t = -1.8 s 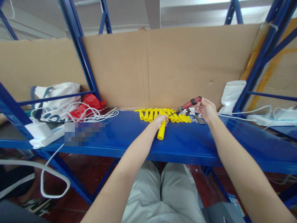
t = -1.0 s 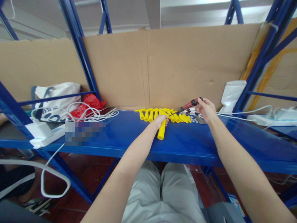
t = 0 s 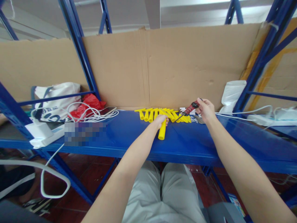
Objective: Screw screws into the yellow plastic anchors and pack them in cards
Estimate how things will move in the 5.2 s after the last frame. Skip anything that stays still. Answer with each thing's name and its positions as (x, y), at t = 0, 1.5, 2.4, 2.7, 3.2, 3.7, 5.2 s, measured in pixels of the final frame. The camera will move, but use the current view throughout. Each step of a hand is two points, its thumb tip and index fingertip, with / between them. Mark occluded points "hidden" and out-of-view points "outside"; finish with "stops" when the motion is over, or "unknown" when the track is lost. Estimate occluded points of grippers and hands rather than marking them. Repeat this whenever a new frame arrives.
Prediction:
red and black screwdriver: (191, 108) (177, 123) stops
left hand: (168, 118)/(168, 116) (173, 120)/(175, 114) (174, 121)/(175, 114) (174, 121)/(177, 114) (175, 120)/(178, 113) (174, 118)/(176, 110) (174, 118)/(173, 108)
right hand: (196, 97)/(200, 102) (196, 121)/(191, 121) (192, 121)/(191, 121) (183, 115)/(182, 116) stops

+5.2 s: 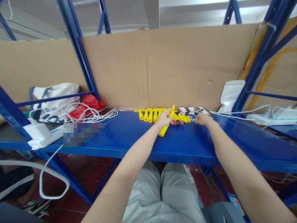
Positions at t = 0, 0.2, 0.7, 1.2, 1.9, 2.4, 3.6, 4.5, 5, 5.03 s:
red and black screwdriver: (175, 123) (175, 123) (175, 123) (175, 123) (175, 123) (175, 123) (175, 124) (197, 105) stops
left hand: (173, 118)/(172, 108) (174, 119)/(174, 109) (174, 120)/(174, 110) (177, 118)/(176, 110) (179, 121)/(179, 113) (180, 121)/(179, 114) (169, 114)/(166, 108) (170, 117)/(169, 111) (173, 119)/(174, 114) (174, 119)/(174, 114)

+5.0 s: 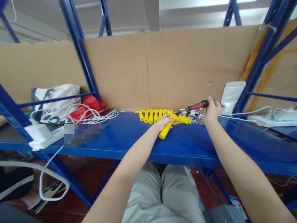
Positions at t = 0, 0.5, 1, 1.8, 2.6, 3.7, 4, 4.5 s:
red and black screwdriver: (198, 106) (198, 106) (197, 105) (195, 104) (191, 104) (188, 106) stops
left hand: (174, 121)/(175, 115) (175, 121)/(175, 115) (174, 121)/(175, 116) (173, 120)/(171, 114) (169, 118)/(167, 112) stops
right hand: (209, 94)/(211, 102) (209, 95)/(212, 103) (209, 94)/(209, 100) (205, 95)/(207, 96) (201, 94)/(203, 101) (197, 97)/(198, 101) stops

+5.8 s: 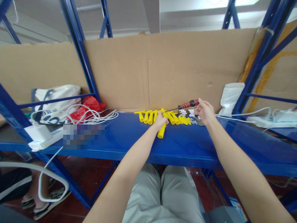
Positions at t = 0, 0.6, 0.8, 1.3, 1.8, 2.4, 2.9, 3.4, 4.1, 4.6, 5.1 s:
red and black screwdriver: (188, 105) (187, 104) (188, 106) (187, 104) (187, 104) (188, 106) (188, 105) (189, 106) (189, 108) (189, 112) (179, 120)
right hand: (197, 96)/(200, 103) (198, 96)/(200, 102) (198, 96)/(199, 103) (197, 97)/(199, 103) (198, 95)/(197, 102) (198, 96)/(198, 103) (194, 98)/(198, 104) (196, 97)/(202, 105) (195, 99)/(201, 105) (194, 102)/(201, 107) (181, 117)/(186, 118)

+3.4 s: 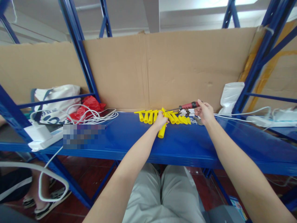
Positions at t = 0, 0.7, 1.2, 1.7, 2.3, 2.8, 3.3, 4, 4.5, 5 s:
red and black screwdriver: (189, 106) (189, 107) (189, 111) (179, 119) (175, 125) stops
black and white packaging card: hidden hidden hidden hidden (207, 114) (204, 113) (203, 113) (199, 107) (182, 109) (179, 113)
right hand: (196, 97)/(201, 104) (195, 99)/(201, 105) (194, 102)/(201, 106) (181, 116)/(186, 118) unknown

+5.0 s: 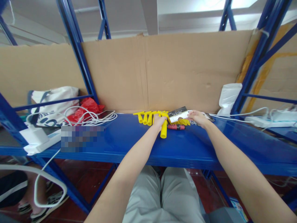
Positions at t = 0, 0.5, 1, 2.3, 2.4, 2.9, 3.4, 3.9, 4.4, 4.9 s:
yellow plastic T-shaped handle: (164, 128) (164, 128) (159, 121) (178, 127) (180, 128) (188, 127) (186, 127) (177, 120) (176, 119) (204, 124)
black and white packaging card: (179, 115) (179, 117) (180, 115) (171, 115) (172, 115) (176, 111) (173, 116) (170, 115) (171, 113) (195, 117)
left hand: (166, 119)/(164, 113) (167, 118)/(162, 112) (156, 112)/(152, 109) unknown
right hand: (187, 116)/(189, 115) (187, 117)/(187, 117) (187, 115)/(187, 115) (176, 113)/(180, 114) (177, 113)/(180, 113) (183, 111)/(184, 111) (179, 114)/(179, 113) (176, 122)/(174, 119) (179, 119)/(173, 118) unknown

